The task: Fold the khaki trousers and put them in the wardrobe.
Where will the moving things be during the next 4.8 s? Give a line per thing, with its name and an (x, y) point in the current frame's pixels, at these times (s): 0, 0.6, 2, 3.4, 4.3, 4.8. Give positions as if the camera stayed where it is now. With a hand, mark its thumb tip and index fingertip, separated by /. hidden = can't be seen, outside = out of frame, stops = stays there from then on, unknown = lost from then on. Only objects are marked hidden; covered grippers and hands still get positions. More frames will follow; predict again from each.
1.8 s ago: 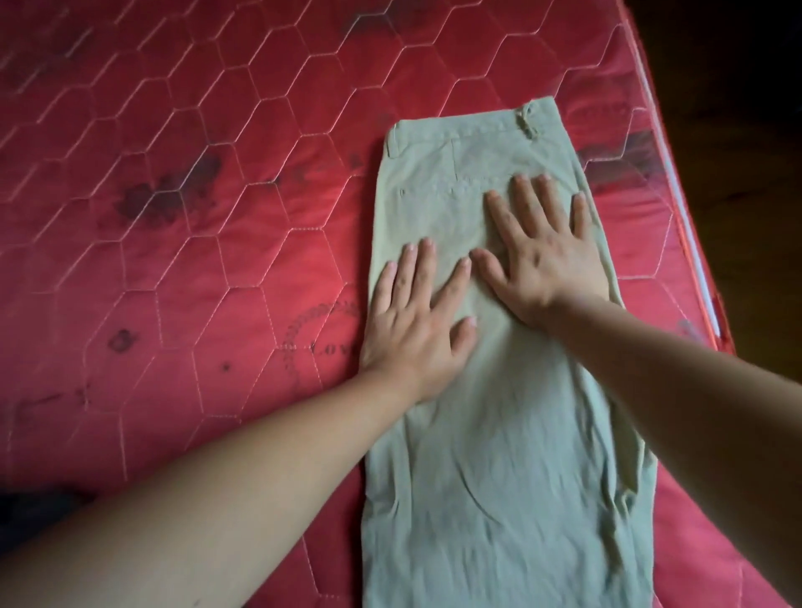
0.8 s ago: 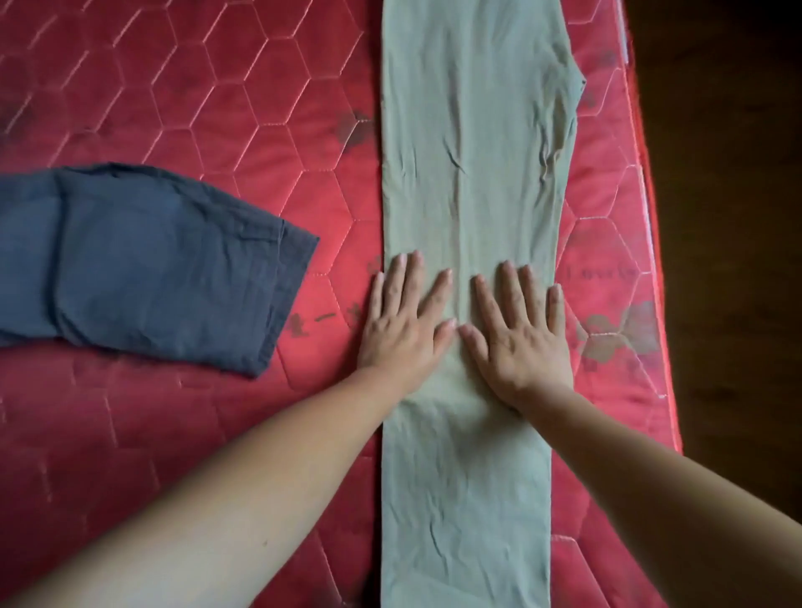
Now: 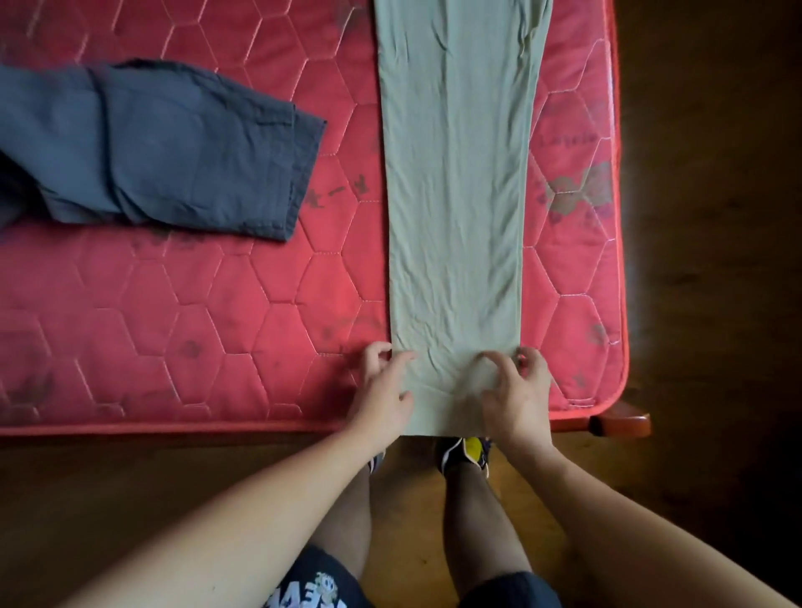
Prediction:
khaki trousers: (454, 176) (458, 159) (461, 115) (457, 158) (460, 148) (459, 142)
left hand: (401, 394)/(414, 354) (378, 398)/(413, 374) (404, 237)/(402, 238) (434, 255)/(432, 211) (401, 238)/(388, 211) (400, 247)/(398, 230)
right hand: (485, 394)/(488, 357) (531, 413)/(491, 383) (502, 244)/(508, 250) (448, 253)/(461, 211) (503, 252)/(514, 228) (498, 249)/(510, 227)

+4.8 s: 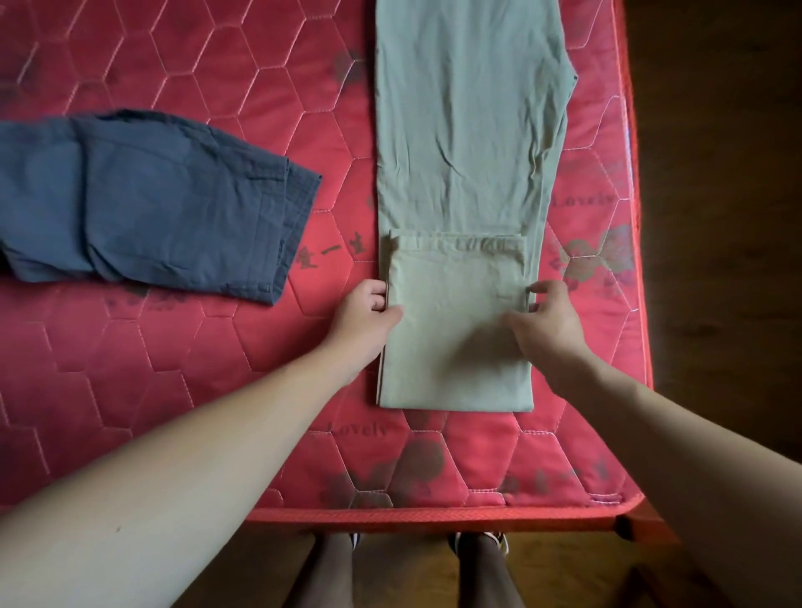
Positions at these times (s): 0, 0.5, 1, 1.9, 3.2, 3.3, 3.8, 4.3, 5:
khaki trousers: (464, 201) (464, 191) (465, 188) (470, 164) (475, 214) (478, 214) (473, 226) (474, 185) (479, 179)
left hand: (398, 313)/(397, 294) (387, 334)/(398, 299) (394, 337)/(402, 305) (393, 288)/(399, 272) (387, 409)/(377, 397) (388, 410)/(377, 399) (392, 296)/(387, 276) (392, 129)/(414, 82) (399, 305)/(398, 298)
right hand: (508, 319)/(521, 292) (502, 312)/(519, 288) (506, 326)/(532, 340) (523, 263)/(521, 264) (524, 432)/(528, 422) (532, 432)/(527, 422) (509, 300)/(516, 308) (535, 115)/(541, 125) (513, 308)/(525, 312)

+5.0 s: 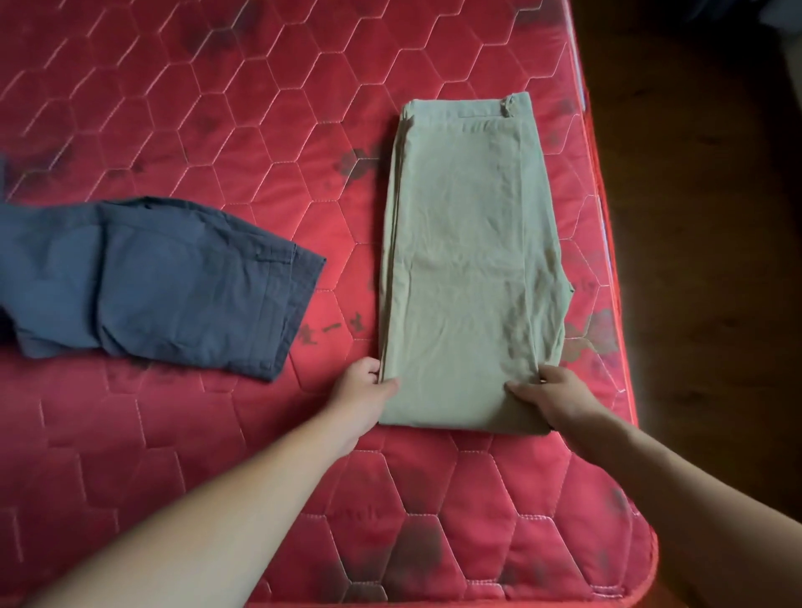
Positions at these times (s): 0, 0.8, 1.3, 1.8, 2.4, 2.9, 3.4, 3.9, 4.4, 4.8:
khaki trousers: (471, 270) (469, 358) (467, 371) (467, 356) (468, 347) stops
left hand: (396, 384)/(395, 376) (375, 515)/(374, 500) (412, 297)/(394, 259) (397, 247)/(409, 210) (429, 415)/(420, 361) (417, 481)/(417, 423) (402, 440)/(392, 381) (422, 332)/(415, 281) (433, 257)/(419, 212) (430, 262)/(409, 218)
right hand: (506, 387)/(517, 391) (522, 531)/(523, 519) (503, 295)/(508, 310) (511, 236)/(509, 234) (466, 422)/(485, 373) (477, 483)/(492, 422) (530, 433)/(560, 382) (466, 324)/(481, 272) (464, 249)/(485, 206) (463, 257)/(486, 214)

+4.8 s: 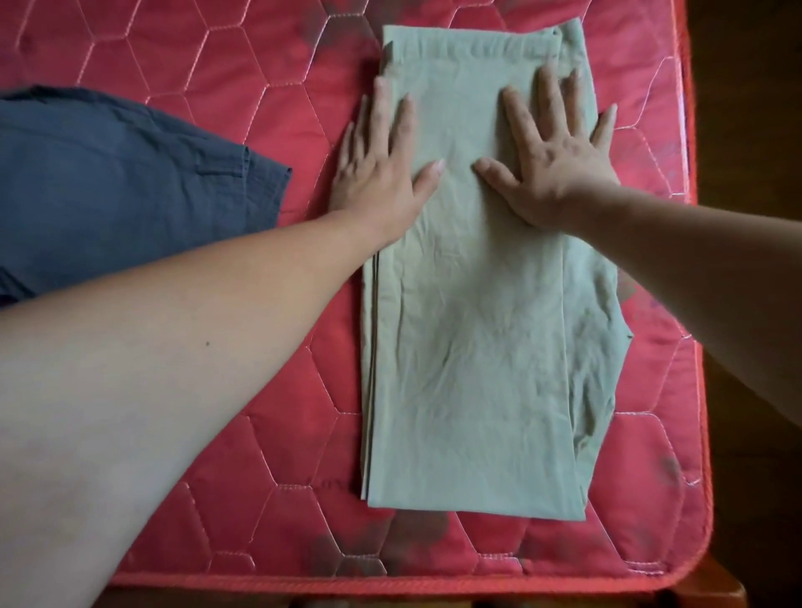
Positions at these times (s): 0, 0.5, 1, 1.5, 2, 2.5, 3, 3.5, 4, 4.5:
khaki trousers: (486, 282) (486, 282) (489, 290) (496, 258) (487, 188) (485, 290) (500, 284) (494, 255) (502, 231) (486, 250)
left hand: (434, 168)/(404, 103) (382, 503)/(395, 453) (342, 490)/(395, 445) (358, 418)/(367, 403) (396, 227)/(368, 211) (388, 377)/(392, 349) (390, 281)/(397, 263) (408, 181)/(411, 177) (423, 193)/(409, 98) (435, 266)/(435, 196)
right hand: (480, 159)/(514, 94) (532, 517)/(535, 463) (608, 522)/(540, 461) (614, 425)/(605, 416) (565, 256)/(557, 251) (550, 410)/(548, 391) (593, 283)/(587, 288) (586, 201)/(584, 218) (560, 207)/(622, 135) (490, 270)/(526, 204)

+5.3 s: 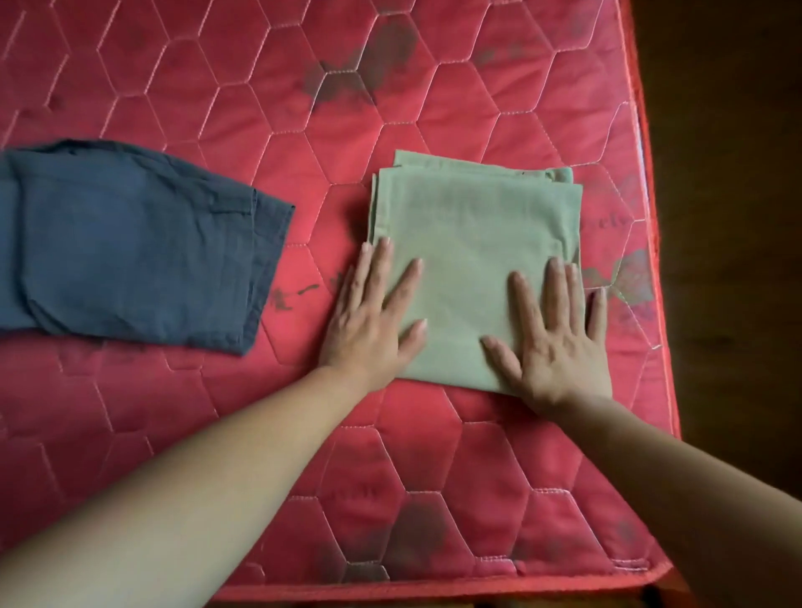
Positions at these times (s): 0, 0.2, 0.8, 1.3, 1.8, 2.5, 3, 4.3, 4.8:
khaki trousers: (474, 276) (474, 276) (477, 375) (480, 368) (450, 302) (450, 287) (450, 287) (441, 309) (419, 397)
left hand: (417, 324)/(411, 262) (415, 291)/(406, 227) (419, 311)/(412, 264) (394, 291)/(396, 272) (363, 423)/(385, 356) (427, 345)/(421, 285) (416, 247)/(406, 196) (363, 305)/(360, 265) (228, 376)/(167, 221)
right hand: (488, 336)/(520, 277) (496, 307)/(532, 246) (495, 311)/(509, 249) (547, 294)/(549, 259) (486, 430)/(479, 381) (450, 343)/(470, 290) (466, 249)/(492, 197) (486, 329)/(483, 302) (562, 394)/(593, 327)

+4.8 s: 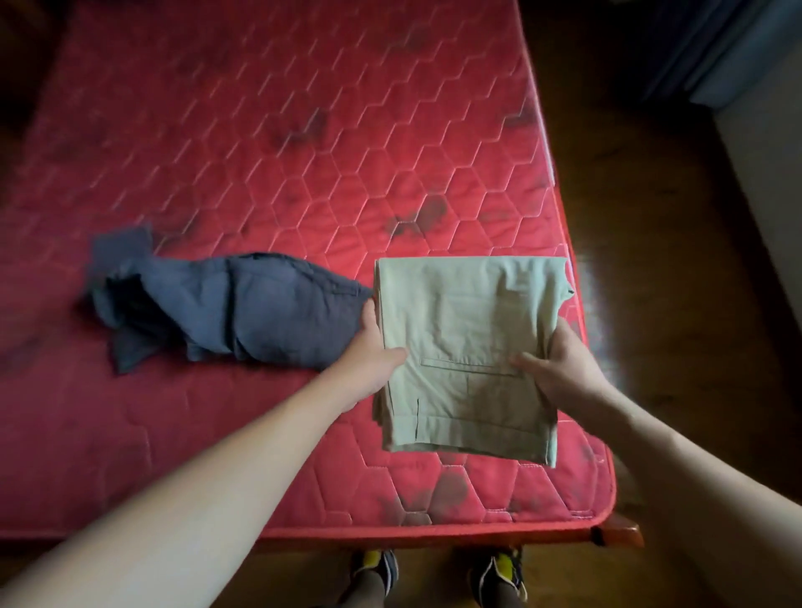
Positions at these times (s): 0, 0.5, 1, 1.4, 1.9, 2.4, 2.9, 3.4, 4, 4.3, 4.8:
khaki trousers: (469, 355) (425, 383) hidden hidden hidden hidden hidden hidden outside outside outside
left hand: (404, 349)/(377, 298) (222, 343)/(155, 166) outside unknown
right hand: (515, 360)/(526, 339) (581, 333)/(629, 268) (219, 453)/(270, 297) outside unknown

